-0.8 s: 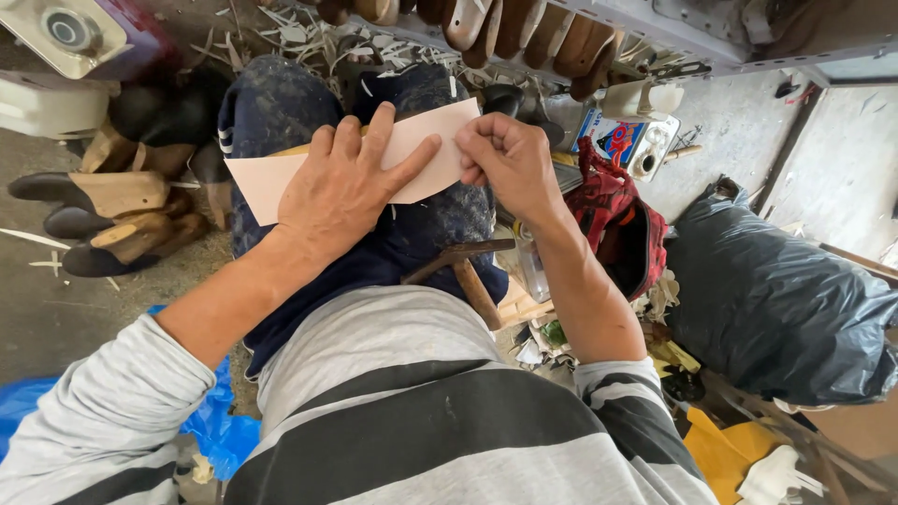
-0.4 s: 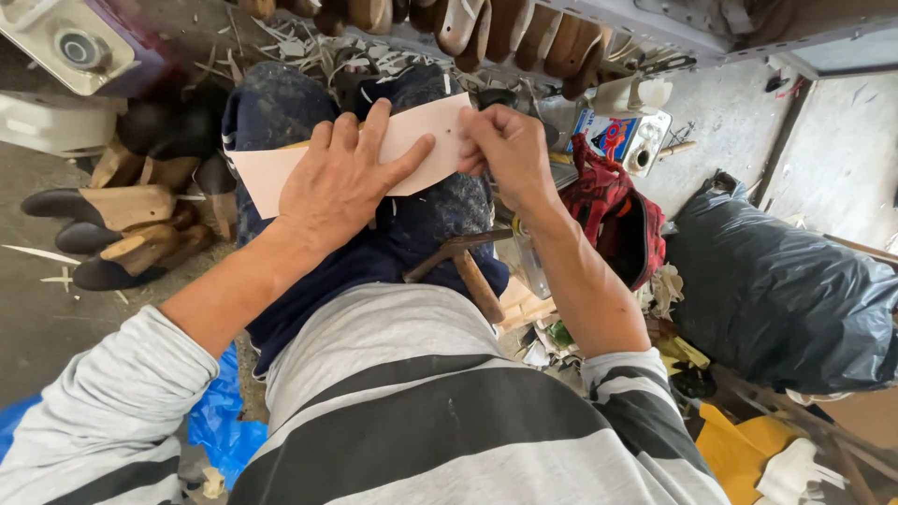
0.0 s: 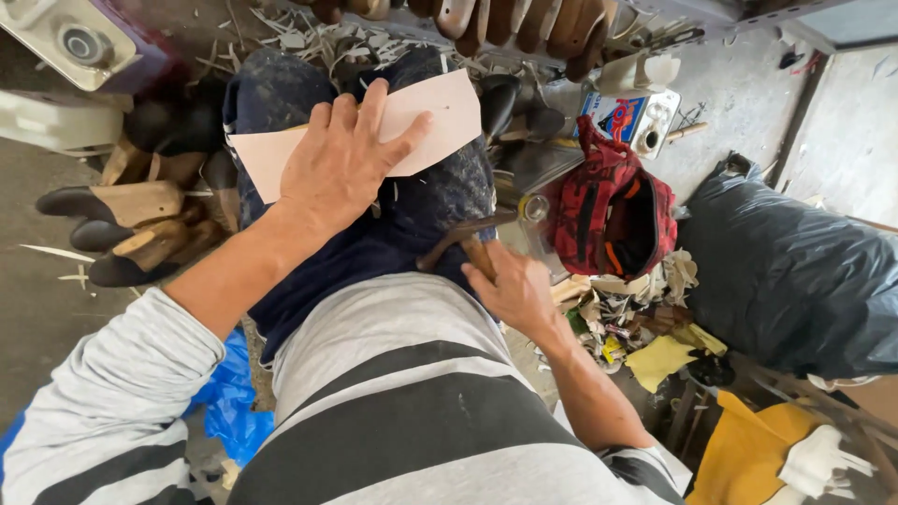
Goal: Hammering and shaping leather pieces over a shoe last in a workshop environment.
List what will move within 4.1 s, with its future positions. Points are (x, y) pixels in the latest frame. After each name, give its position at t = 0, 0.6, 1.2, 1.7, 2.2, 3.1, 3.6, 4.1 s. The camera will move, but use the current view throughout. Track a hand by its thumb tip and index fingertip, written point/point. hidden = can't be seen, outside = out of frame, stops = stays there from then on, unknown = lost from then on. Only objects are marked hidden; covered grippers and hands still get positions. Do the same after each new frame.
cobbler's hammer with wooden handle: (471, 243) (539, 131) (497, 127) (457, 123) (366, 117) (381, 151) (394, 166) (379, 185)
left hand: (363, 139)/(426, 114) (368, 143)/(423, 116) (379, 140)/(408, 94) (406, 178)/(404, 104) (275, 169)/(235, 131) (286, 174)/(292, 140) (270, 170)/(289, 141) (272, 167)/(288, 137)
right hand: (469, 265)/(492, 268) (510, 151)/(501, 131) (451, 138)/(457, 136) (429, 134)/(442, 131) (338, 163)/(357, 142) (379, 174)/(382, 151) (388, 194)/(380, 170) (382, 201)/(381, 189)

